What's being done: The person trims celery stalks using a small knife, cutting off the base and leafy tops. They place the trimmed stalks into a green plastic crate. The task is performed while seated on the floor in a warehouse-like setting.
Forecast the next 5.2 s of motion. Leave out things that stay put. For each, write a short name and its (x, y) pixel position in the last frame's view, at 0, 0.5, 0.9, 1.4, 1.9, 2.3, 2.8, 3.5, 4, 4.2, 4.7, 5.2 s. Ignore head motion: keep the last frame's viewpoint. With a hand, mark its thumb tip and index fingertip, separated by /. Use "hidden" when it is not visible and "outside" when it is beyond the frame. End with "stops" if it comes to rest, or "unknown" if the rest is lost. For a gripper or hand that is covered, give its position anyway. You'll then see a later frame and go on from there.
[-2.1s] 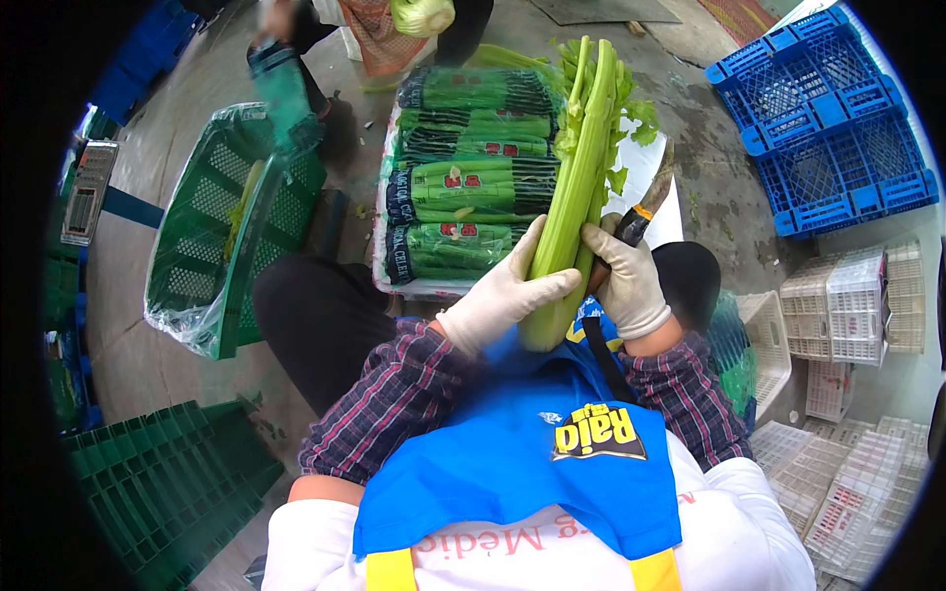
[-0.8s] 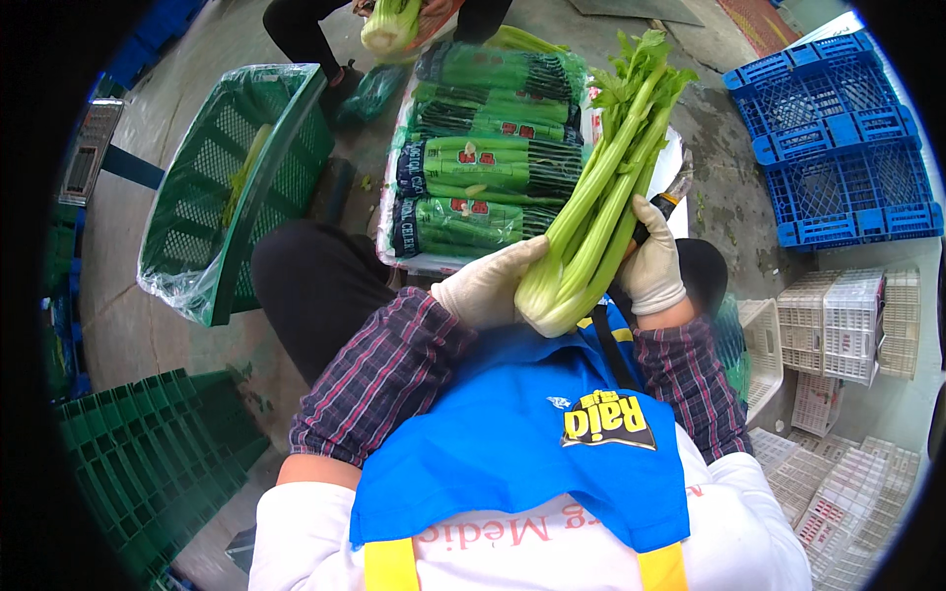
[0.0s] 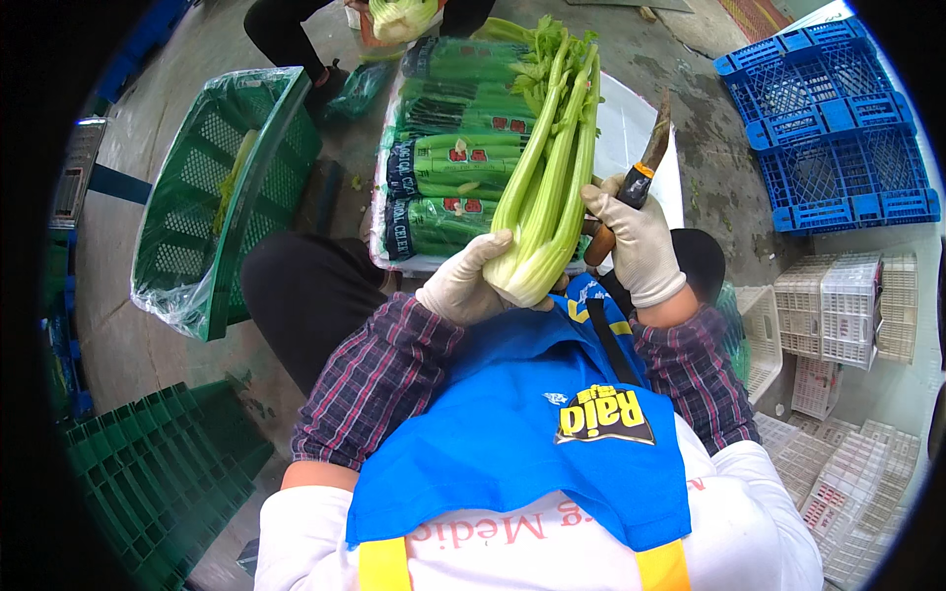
leafy celery bunch: (553, 177) (584, 151) (522, 122) (223, 182) (158, 199) (159, 215) (210, 179) (227, 171) stops
curved knife with wooden handle: (639, 180) (642, 163) (575, 119) (208, 115) (460, 93) (406, 86) (557, 161) (559, 214) (629, 191) (633, 192) (660, 193) (651, 192)
thick celery bunch with cut tops: (461, 164) (461, 164) (461, 164) (461, 164) (461, 164) (461, 164) (461, 164) (461, 164) (461, 164) (461, 164) (498, 162) (504, 182)
green printed plastic sleeve: (461, 164) (461, 164) (461, 164) (461, 164) (461, 164) (461, 164) (461, 164) (461, 164) (461, 164) (461, 164) (498, 162) (504, 182)
left hand: (505, 226)/(553, 226) (544, 248)/(499, 167) (413, 172)/(405, 101) (206, 215)/(185, 135) (159, 226)/(176, 213) (156, 263)/(178, 243) (214, 197)/(209, 195) (177, 240)/(164, 240) (447, 160)/(440, 116) (473, 180)/(467, 124) (473, 180)/(479, 135) (497, 190)/(470, 163)
right hand: (588, 188)/(602, 198) (612, 155)/(572, 142) (557, 120)/(507, 114) (242, 97)/(207, 143) (452, 78)/(454, 79) (388, 102)/(400, 118) (537, 175)/(544, 184) (553, 235)/(551, 225) (619, 209)/(606, 202) (620, 209)/(607, 200) (640, 205)/(631, 204) (628, 204)/(624, 207)

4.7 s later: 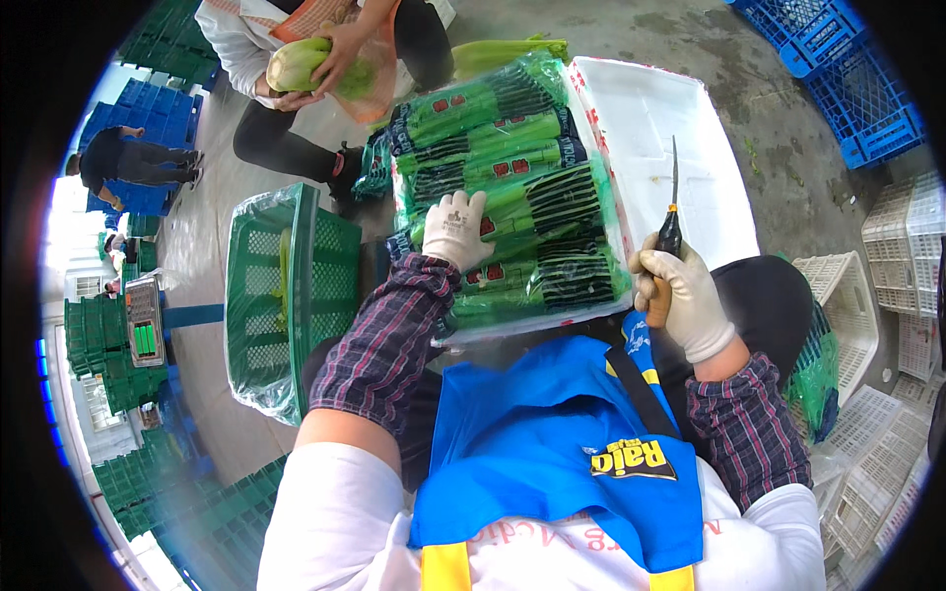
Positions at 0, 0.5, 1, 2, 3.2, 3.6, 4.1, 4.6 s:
curved knife with wooden handle: (671, 225) (658, 229) (573, 285) (465, 186) hidden (875, 469) (789, 382) (761, 363)
thick celery bunch with cut tops: (510, 217) (518, 242) (470, 274) (457, 264) (469, 307) (480, 305) (456, 299) (485, 307)
green printed plastic sleeve: (510, 217) (519, 244) (472, 275) (449, 274) hidden (928, 406) (855, 411) (787, 392)
left hand: (490, 245)/(479, 198) (507, 258)/(477, 234) (436, 240)/(441, 256) (424, 247)/(441, 234) (433, 310)/(463, 294) (484, 346)/(485, 313) (429, 368)/(455, 334) (443, 367)/(464, 320)
right hand: (647, 251)/(639, 248) (630, 256)/(630, 256) (541, 313)/(557, 302) (451, 238)/(469, 227) unknown

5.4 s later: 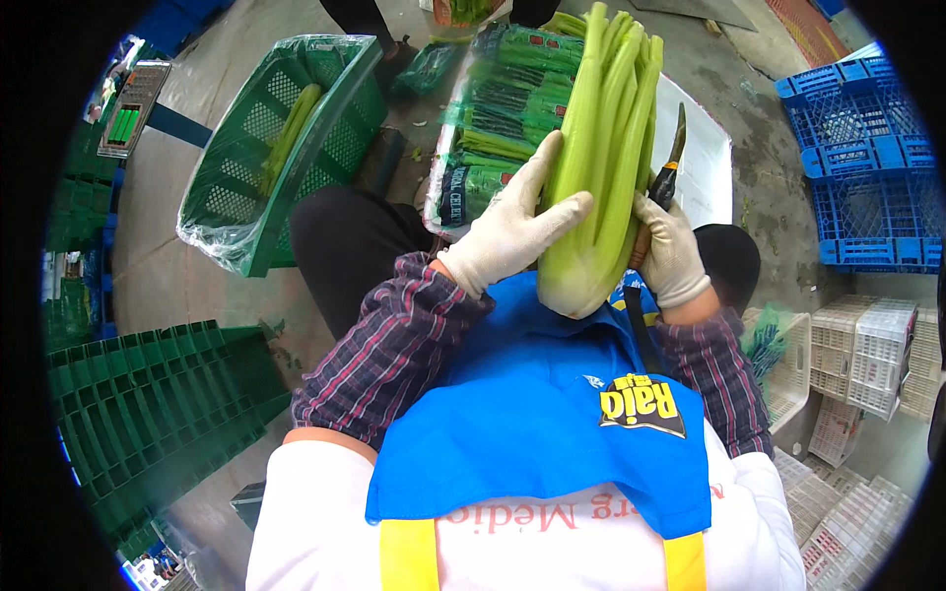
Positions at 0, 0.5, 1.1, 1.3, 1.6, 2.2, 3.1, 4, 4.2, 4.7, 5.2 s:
curved knife with wooden handle: (667, 177) (667, 164) (668, 147) (669, 144) (666, 148) (625, 133) hidden (558, 254) (561, 285) (529, 307) (537, 309)
thick celery bunch with cut tops: (600, 170) (643, 178) (595, 150) (598, 142) (591, 149) (542, 174) (551, 96) (443, 319) (447, 316) (438, 328) (449, 329)
left hand: (582, 196)/(557, 137) (562, 184)/(605, 199) (582, 240)/(552, 162) (578, 231)/(527, 152) (537, 169)/(553, 142) (498, 131)/(549, 139) (510, 183)/outside (421, 282)/(470, 252) (428, 275)/(471, 256) (417, 294)/(463, 260) (435, 300)/(470, 263)
right hand: (638, 188)/(620, 178) (625, 209)/(601, 189) (640, 159)/(622, 139) (644, 156)/(624, 134) (643, 159)/(612, 140) (592, 152)/(587, 132) (512, 161)/(470, 76) (561, 285)/(569, 243) (552, 299)/(557, 266) (527, 311)/(530, 282) (531, 308)/(538, 286)

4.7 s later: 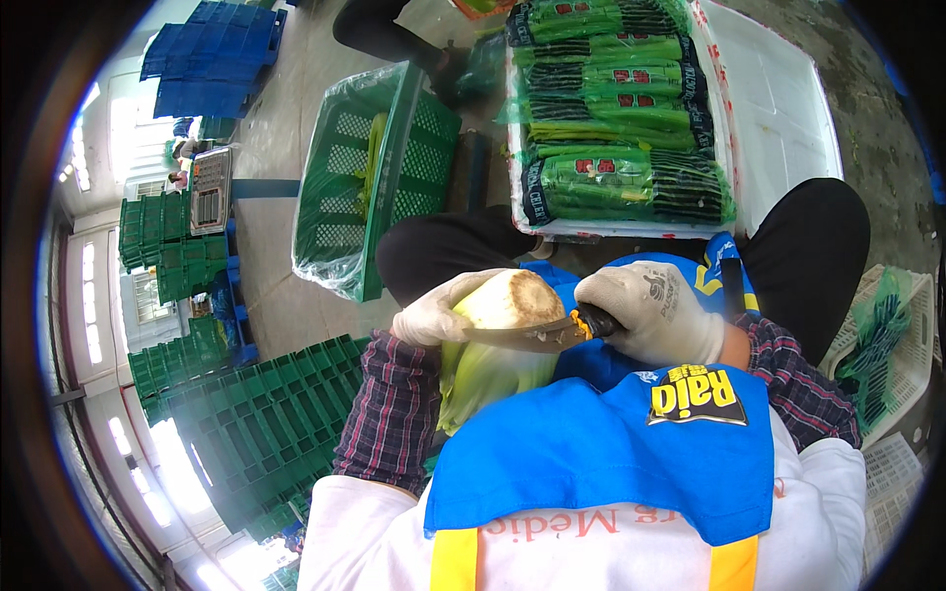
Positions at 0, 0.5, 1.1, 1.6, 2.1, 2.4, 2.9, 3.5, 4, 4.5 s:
curved knife with wooden handle: (588, 322) (599, 321) (607, 300) (602, 339) (616, 297) (603, 339) (617, 298) (610, 299) (630, 273) (614, 274)
thick celery bunch with cut tops: (498, 352) (506, 353) (515, 359) (510, 360) (512, 362) (509, 360) (514, 365) (521, 356) stops
left hand: (459, 334)/(529, 275) (472, 340)/(535, 277) (479, 359)/(557, 296) (467, 356)/(551, 292) (472, 358)/(553, 295) (468, 364)/(554, 299) (474, 366)/(557, 303) (475, 347)/(561, 292) (467, 353)/(557, 292) (483, 330)/(563, 287)
right hand: (591, 323)/(583, 299) (597, 320)/(595, 299) (605, 300)/(603, 283) (596, 334)/(597, 316) (606, 302)/(608, 285) (596, 325)/(598, 314) (607, 301)/(609, 280) (609, 294)/(607, 279) (622, 284)/(623, 263) (624, 270)/(625, 252)

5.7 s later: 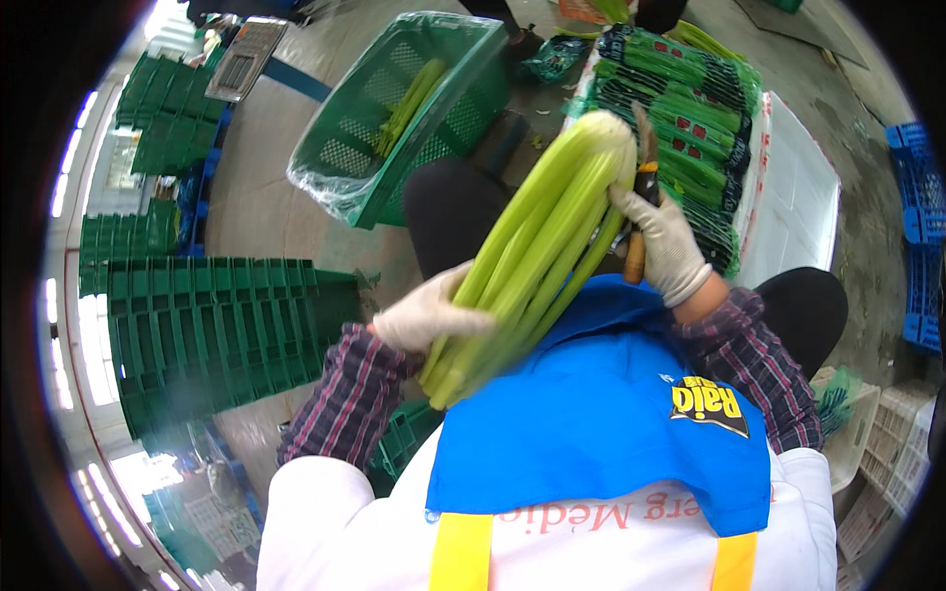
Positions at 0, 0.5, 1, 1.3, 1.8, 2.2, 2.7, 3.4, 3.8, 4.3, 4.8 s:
curved knife with wooden handle: (646, 180) (595, 79) (605, 70) (575, 59) (339, 34) (627, 38) (750, 137) (747, 189) (802, 204) (834, 221) (837, 235)
thick celery bunch with cut tops: (529, 259) (515, 109) (521, 99) (510, 88) (301, 78) (325, 82) (427, 116) (431, 100) (431, 100) hidden hidden
left hand: (495, 320)/(509, 264) (448, 117)/(497, 89) (405, 105)/(513, 70) (421, 99)/(502, 75) (273, 100)/(287, 75) (334, 107)/(306, 95) (418, 141)/(404, 118) (400, 96)/(394, 88) (625, 167)/(631, 137) (668, 255)/(694, 214) (558, 199)/(548, 189)
right hand: (616, 181)/(612, 173) (546, 111)/(552, 63) (576, 91)/(559, 62) (537, 79)/(540, 48) (327, 66)/(321, 26) (604, 45)/(611, 43) (731, 131)/(737, 143) (732, 189)/(732, 189) (789, 198)/(782, 202) (820, 217)/(812, 216) (824, 231)/(815, 230)

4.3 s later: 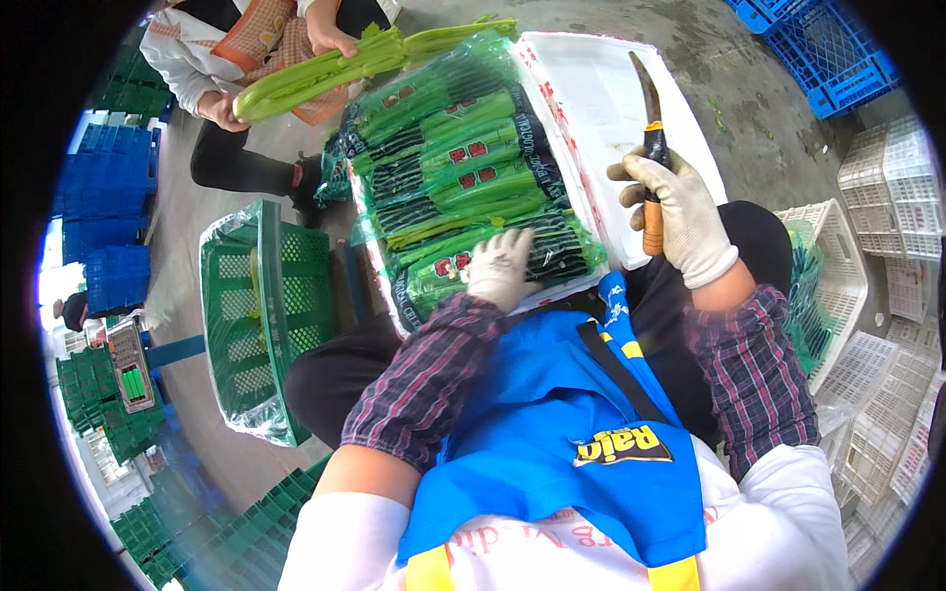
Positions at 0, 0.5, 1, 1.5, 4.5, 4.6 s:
curved knife with wooden handle: (655, 142) (670, 152) (645, 149) (657, 152) (424, 255) (424, 252)
celery bunch with pale base: (491, 269) (491, 269) (491, 269) (485, 249) (461, 283) (460, 283)
green printed plastic sleeve: (491, 269) (491, 269) (491, 269) (485, 249) hidden hidden
left hand: (533, 287)/(526, 233) (416, 306)/(404, 303) (365, 281)/(369, 285) (385, 282)/(392, 287) (425, 313)/(452, 304) (423, 315)/(450, 303)
right hand: (634, 159)/(627, 157) (651, 166)/(643, 165) (626, 164)/(619, 162) (636, 168)/(628, 166) (415, 283)/(430, 257) (417, 282)/(431, 257)

